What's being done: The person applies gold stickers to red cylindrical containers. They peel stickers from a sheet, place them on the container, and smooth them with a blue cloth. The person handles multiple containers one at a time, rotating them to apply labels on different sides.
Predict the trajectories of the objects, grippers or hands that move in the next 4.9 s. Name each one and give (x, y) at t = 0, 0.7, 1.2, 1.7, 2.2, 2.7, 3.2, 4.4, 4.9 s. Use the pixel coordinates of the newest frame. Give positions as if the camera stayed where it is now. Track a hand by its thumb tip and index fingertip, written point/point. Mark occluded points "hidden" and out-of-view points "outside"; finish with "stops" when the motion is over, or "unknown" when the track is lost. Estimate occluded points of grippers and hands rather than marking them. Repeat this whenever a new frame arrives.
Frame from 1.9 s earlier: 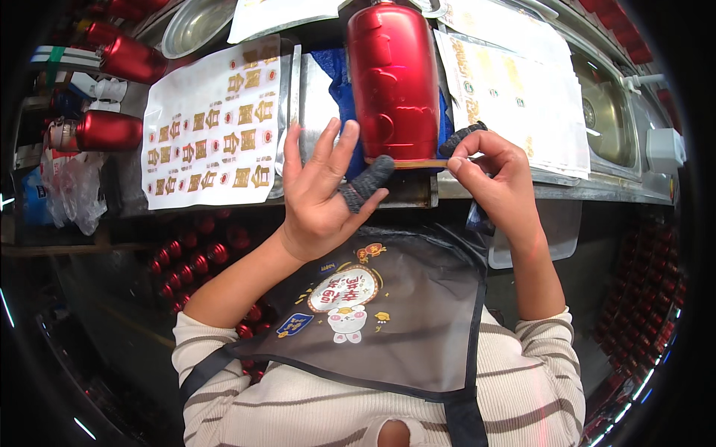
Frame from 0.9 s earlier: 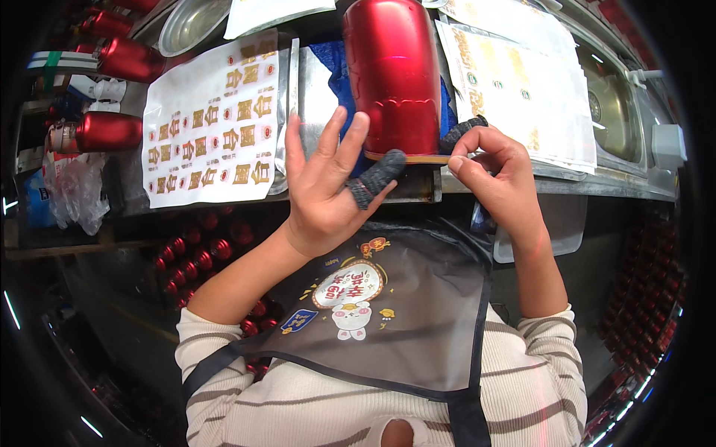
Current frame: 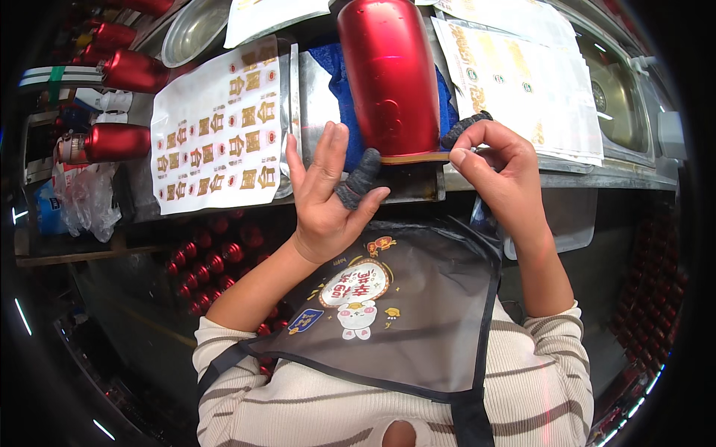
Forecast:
red metallic bottle: (389, 74) (388, 76) (389, 75) (385, 75) (386, 76) (382, 77) (376, 77) (373, 75) (389, 71)
thin gold strip sticker: (412, 159) (403, 158) (418, 157) (403, 157) (413, 158) (395, 158) (409, 155) (378, 162) (413, 161)
small dark blue smoothing pad: (481, 212) (468, 217) (477, 213) (469, 206) (435, 180) (424, 208) (430, 181) hidden hidden
left hand: (381, 191)/(374, 160) (386, 181)/(365, 135) (384, 188)/(384, 158) (397, 167)/(378, 112) (379, 196)/(366, 163) (386, 193)/(374, 155) (366, 197)/(359, 167) (368, 158)/(354, 96) (385, 158)/(371, 91)
right hand: (454, 153)/(459, 155) (440, 160)/(445, 160) (448, 156)/(453, 158) (444, 152)/(448, 152) (388, 158)/(439, 128) (408, 152)/(431, 130) (388, 155)/(428, 127) (412, 196)/(403, 184) (402, 213)/(382, 190)

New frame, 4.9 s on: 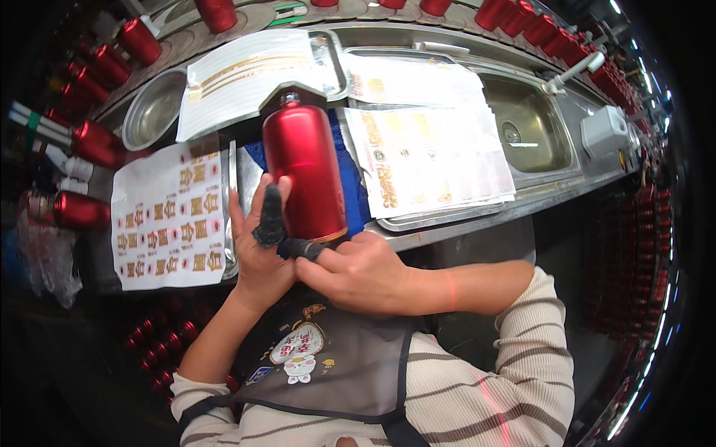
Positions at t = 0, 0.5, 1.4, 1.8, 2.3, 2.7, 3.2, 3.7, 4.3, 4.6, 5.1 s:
red metallic bottle: (304, 168) (305, 173) (323, 175) (314, 173) (310, 174) (313, 174) (313, 174) (317, 172) (318, 173) (315, 167) (309, 171)
thin gold strip sticker: (328, 237) (321, 251) (334, 256) (329, 251) (326, 252) (325, 255) (324, 256) (331, 253) (311, 257) (313, 256) (318, 253)
small dark blue smoothing pad: hidden (413, 130) (446, 140) (383, 217) (351, 198) (368, 223) (367, 226) (403, 154) (319, 246) (301, 246) (317, 205)
square gold seal sticker: (374, 87) (374, 87) (410, 95) (316, 191) (317, 168) (322, 166) (322, 166) (324, 168) (333, 170) (332, 167) (316, 167)
left hand: (308, 237)/(290, 188) (328, 247)/(269, 176) (334, 257)/(278, 178) (334, 248)/(276, 176) (306, 181)/(285, 171) (307, 185)/(290, 156) (307, 184)/(287, 150) (317, 190)/(291, 142) (286, 193)/(283, 156) (271, 197)/(270, 160) (343, 269)/(269, 155)
right hand: (325, 279)/(306, 262) (398, 99)/(395, 93) (414, 92)/(417, 92) (327, 160)/(334, 159) (325, 144)/(332, 140) (329, 168)/(353, 146) (328, 173)/(354, 143) (391, 127)/(389, 122) (329, 231)/(319, 233) (320, 213)/(304, 213) (344, 196)/(325, 191)

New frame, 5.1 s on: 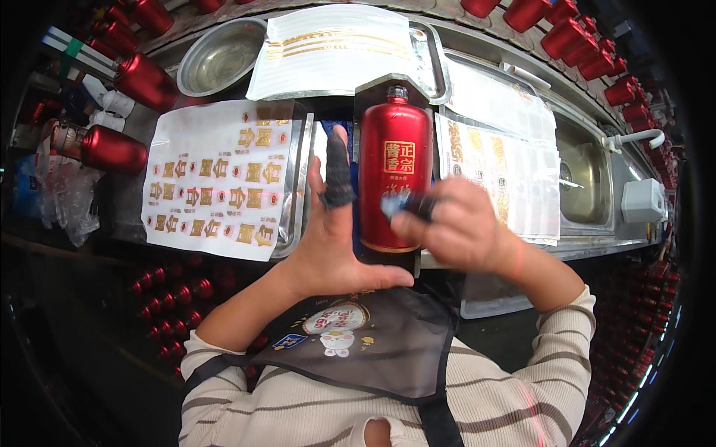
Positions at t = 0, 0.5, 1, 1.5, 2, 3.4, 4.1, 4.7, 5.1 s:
red metallic bottle: (395, 170) (390, 171) (403, 173) (417, 172) (414, 174) (395, 171) stops
thin gold strip sticker: (387, 249) (383, 249) (395, 244) (411, 244) (407, 246) (391, 248) stops
small dark blue smoothing pad: (397, 205) (474, 206) (433, 240) (459, 241) (455, 243) (437, 243) (423, 232) (430, 238) (435, 231)
large gold two-character sticker with emblem: (270, 113) (270, 113) (270, 113) (270, 113) (270, 113) (304, 148) (398, 159) stops
left hand: (405, 269)/(355, 141) (392, 260)/(367, 156) (398, 257)/(384, 169) (252, 111)/(241, 105) (249, 104)/(241, 107) (272, 135)/(272, 114) (403, 108)/(400, 92) (397, 189)/(366, 138) (398, 199)/(360, 127)
right hand: (422, 201)/(411, 196) (472, 174)/(464, 171) (419, 205)/(444, 179) (449, 191)/(456, 176) (445, 193)/(451, 178) (415, 239)/(428, 176) (401, 189)/(430, 149) (412, 188)/(428, 152) (412, 176)/(420, 118)

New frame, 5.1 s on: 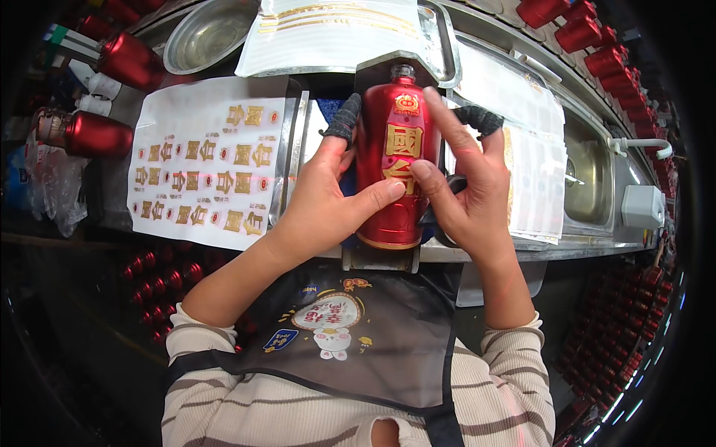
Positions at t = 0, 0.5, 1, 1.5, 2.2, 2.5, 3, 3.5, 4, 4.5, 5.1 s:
small dark blue smoothing pad: (441, 230) (440, 232) (440, 232) (436, 198) (432, 186) (436, 182) (450, 209) (443, 217) (436, 198) (438, 241) (431, 238)
left hand: (402, 192)/(362, 110) (404, 182)/(374, 118) (402, 186)/(372, 121) (403, 141)/(374, 110) (397, 107)/(383, 91) (397, 103)/(382, 93) (389, 140)/(367, 122) (395, 156)/(368, 123) (409, 128)/(379, 96) (389, 168)/(354, 154) (395, 180)/(354, 161)
right hand: (418, 168)/(432, 104) (407, 169)/(414, 107) (404, 170)/(417, 102) (421, 135)/(438, 104) (414, 116)/(431, 95) (415, 109)/(428, 99) (431, 137)/(439, 110) (425, 149)/(441, 114) (420, 125)/(438, 109) (420, 169)/(437, 135) (412, 172)/(436, 135)

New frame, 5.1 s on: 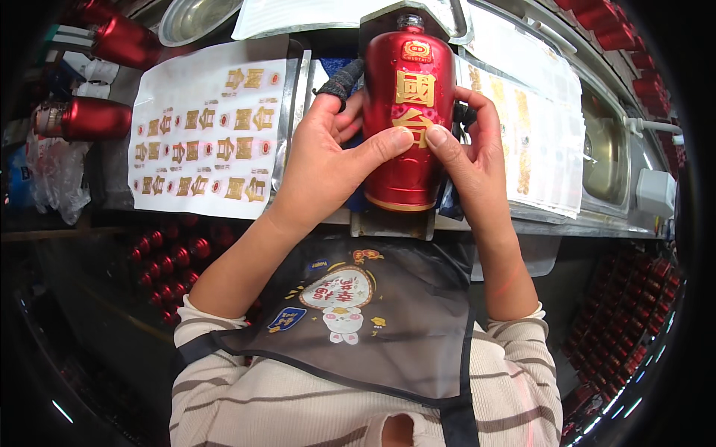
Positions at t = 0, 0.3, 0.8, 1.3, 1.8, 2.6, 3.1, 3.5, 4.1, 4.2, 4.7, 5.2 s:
small dark blue smoothing pad: (450, 201) (498, 142) (463, 31) (426, 92) (390, 210) (459, 198) (440, 189) (437, 189) (469, 180) (481, 156) (409, 192) (456, 152)
left hand: (409, 134)/(363, 116) (414, 141)/(377, 108) (419, 146)/(385, 108) (393, 139)/(370, 111) (374, 114)/(374, 86) (415, 168)/(402, 126) (401, 144)/(391, 109) (385, 116)/(362, 102) (413, 78)/(375, 72) (414, 118)/(384, 100) (339, 177)/(337, 131) (410, 131)/(377, 71)
right hand: (428, 126)/(451, 90) (501, 100)/(487, 88) (450, 46)/(460, 15) (442, 131)/(444, 116) (417, 218)/(405, 204) (467, 130)/(469, 130) (432, 122)/(460, 108) (431, 122)/(456, 110) (464, 115)/(465, 106) (487, 110)/(482, 98) (426, 216)/(415, 208) (473, 129)/(488, 121)

